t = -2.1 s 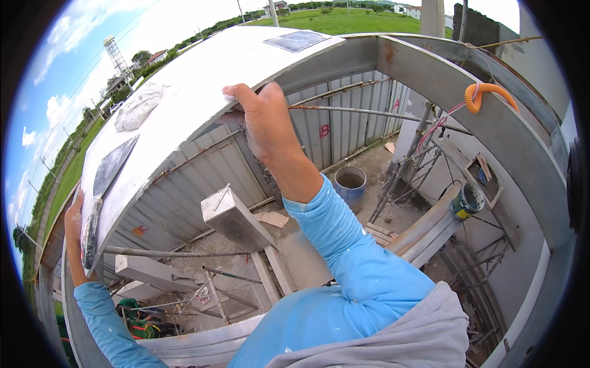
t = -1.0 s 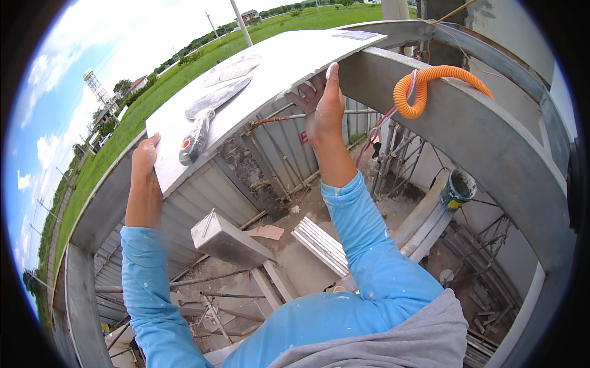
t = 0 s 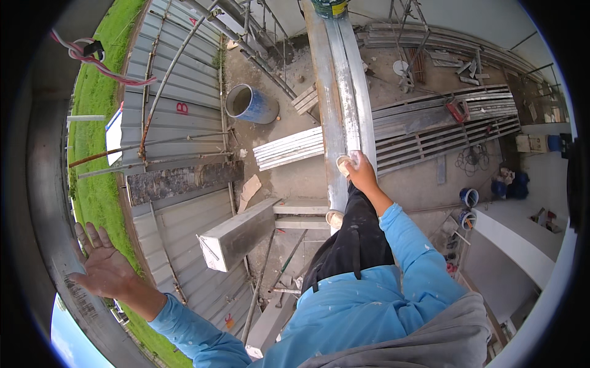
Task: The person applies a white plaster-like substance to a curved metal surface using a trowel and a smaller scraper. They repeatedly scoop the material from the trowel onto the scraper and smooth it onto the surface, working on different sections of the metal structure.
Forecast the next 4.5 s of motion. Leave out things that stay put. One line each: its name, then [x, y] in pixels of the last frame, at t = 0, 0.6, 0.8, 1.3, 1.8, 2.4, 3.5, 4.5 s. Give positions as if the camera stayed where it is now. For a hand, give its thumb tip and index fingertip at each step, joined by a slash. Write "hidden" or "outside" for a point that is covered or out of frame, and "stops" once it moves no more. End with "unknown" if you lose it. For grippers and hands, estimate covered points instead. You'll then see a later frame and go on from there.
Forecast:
white rectangular board: hidden hidden hidden hidden hidden hidden [40, 169] [61, 81]
left hand: [70, 273]/[74, 234] [318, 194]/[312, 188] [299, 194]/[291, 190] [300, 142]/[295, 142] [289, 113]/[286, 114] [298, 75]/[292, 85] unknown
right hand: [346, 162]/[352, 153] [398, 196]/[402, 193] [396, 171]/[399, 167] [382, 103]/[385, 100] [343, 39]/[343, 39] [287, 14]/[285, 15] unknown

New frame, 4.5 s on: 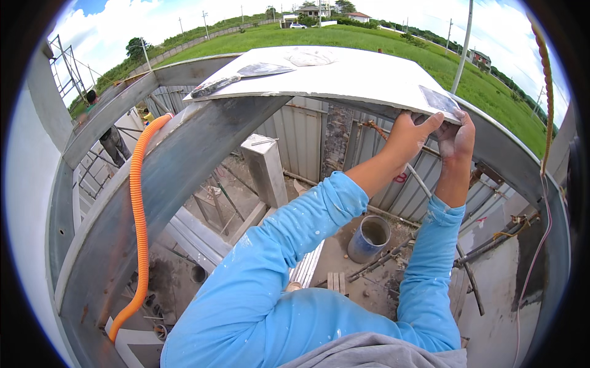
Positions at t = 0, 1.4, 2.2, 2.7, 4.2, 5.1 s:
white rectangular board: [332, 74] [314, 77] stops
wide putty knife with handle: [256, 71] [256, 71] [228, 81] [287, 213] [252, 224] [338, 210]
flat rectangular metal scraper: [441, 101] [441, 101] [433, 91] [378, 34] [334, 32] [376, 196]
left hand: [441, 114]/[432, 112] [283, 115]/[289, 122] [207, 140]/[191, 132] [280, 239]/[280, 228] [249, 240]/[255, 239] [319, 231]/[327, 237]
right hand: [459, 109]/[447, 100] [433, 113]/[427, 125] [420, 90]/[443, 87] [378, 27]/[379, 5] [353, 35]/[348, 30] [361, 201]/[353, 184]

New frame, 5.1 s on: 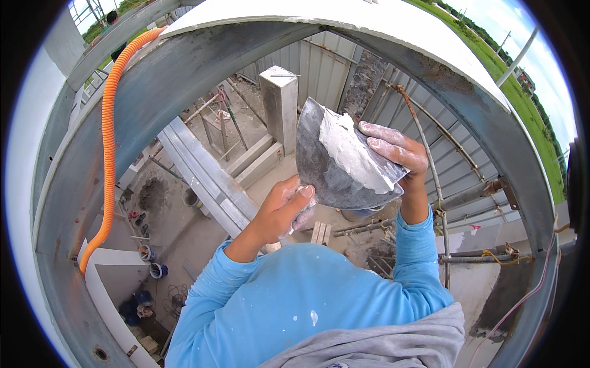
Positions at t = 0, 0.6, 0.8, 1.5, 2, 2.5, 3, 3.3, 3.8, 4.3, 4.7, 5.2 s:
wide putty knife with handle: [339, 166] [295, 188] [305, 199] [216, 236] [181, 283] [187, 330] [200, 330] outside outside outside outside outside
flat rectangular metal scraper: [392, 167] [352, 145] [326, 179] [229, 202] [213, 269] [205, 322] [220, 325] [214, 344] outside outside hidden hidden
left hand: [310, 186]/[317, 194] [273, 184]/[282, 211] [282, 197]/[293, 222] [204, 247]/[223, 248] [176, 297]/[196, 284] [196, 340]/[209, 321] [214, 340]/[213, 318] [235, 365]/[227, 357] outside outside outside outside
right hand: [368, 165]/[366, 141] [368, 136]/[341, 132] [333, 168]/[313, 172] [232, 201]/[227, 201] [192, 253]/[185, 253] [199, 307]/[200, 310] [210, 312]/[214, 317] [212, 330]/[214, 331] outside outside unknown

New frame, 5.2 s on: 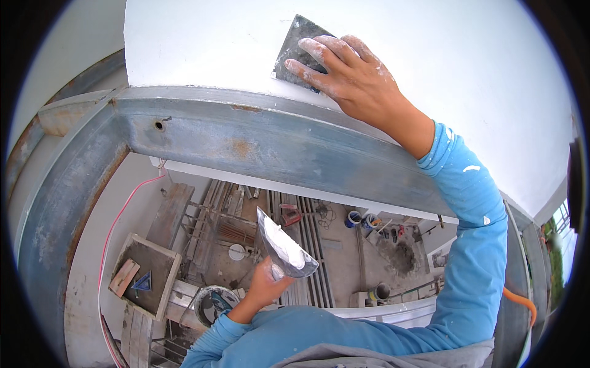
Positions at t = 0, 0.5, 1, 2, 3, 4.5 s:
wide putty knife with handle: [283, 248] [323, 259] [282, 261] [288, 243] [269, 273] [276, 251]
flat rectangular metal scraper: [304, 53] [260, 22] [481, 39] [432, 206] [310, 254] [439, 178]
left hand: [294, 277]/[289, 258] [320, 289]/[318, 268] [284, 286]/[282, 268] [295, 271]/[286, 251] [253, 284]/[257, 261] [279, 276]/[272, 260]
right hand: [332, 74]/[298, 61] [280, 36]/[252, 31] [496, 61]/[474, 34] [420, 216]/[434, 213] [320, 240]/[308, 241] [441, 188]/[441, 167]

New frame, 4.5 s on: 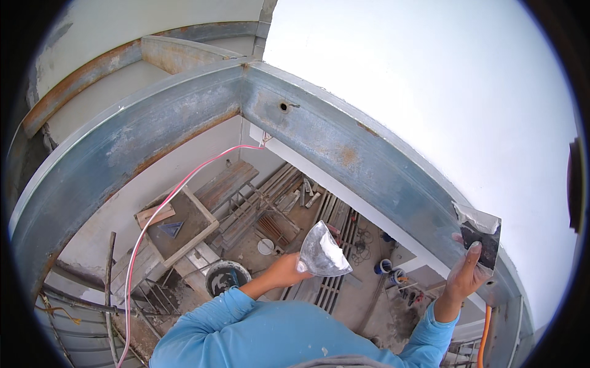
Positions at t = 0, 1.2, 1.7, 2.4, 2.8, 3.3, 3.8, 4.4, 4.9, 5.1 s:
wide putty knife with handle: [321, 254] [306, 249] [304, 248] [312, 247] [320, 251] [330, 261] [318, 256] [300, 250] [304, 251] [306, 251]
flat rectangular metal scraper: [478, 237] [273, 44] [273, 44] [271, 52] [321, 65] [416, 122] [389, 94] [273, 47] [273, 49] [294, 51]
left hand: [312, 275]/[312, 260] [292, 267]/[289, 257] [291, 267]/[287, 255] [298, 265]/[294, 255] [306, 269]/[303, 257] [315, 277]/[316, 263] [301, 274]/[300, 260] [288, 271]/[285, 256] stops
right hand: [477, 245]/[482, 229] [283, 47]/[270, 50] [285, 46]/[271, 50] [289, 60]/[284, 56] [338, 68]/[313, 68] [432, 140]/[402, 124] [410, 107]/[374, 93] [287, 54]/[272, 49] [286, 55]/[273, 51] [313, 55]/[286, 57]

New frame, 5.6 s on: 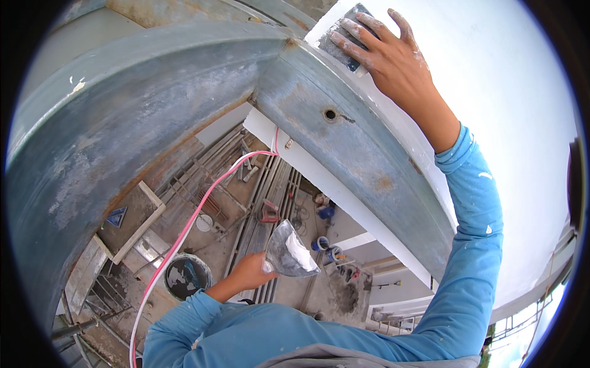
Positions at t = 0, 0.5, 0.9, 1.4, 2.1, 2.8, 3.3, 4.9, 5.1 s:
wide putty knife with handle: [289, 252] [286, 255] [279, 251] [282, 253] [298, 260] [298, 261] [290, 257] [313, 257] [310, 238]
flat rectangular metal scraper: [348, 37] [332, 31] [345, 32] [331, 34] [405, 105] [453, 181] [364, 41] [456, 187] [465, 206]
left hand: [275, 274]/[268, 260] [277, 279]/[268, 264] [271, 274]/[262, 259] [272, 275]/[266, 259] [288, 279]/[284, 264] [288, 281]/[284, 266] [281, 279]/[277, 264] [307, 279]/[300, 262] [309, 269]/[301, 251]
right hand: [371, 51]/[341, 38] [358, 38]/[322, 31] [373, 35]/[332, 31] [350, 45]/[328, 31] [429, 119]/[393, 104] [459, 195]/[444, 178] [381, 54]/[354, 35] [463, 199]/[452, 180] [465, 216]/[470, 199]

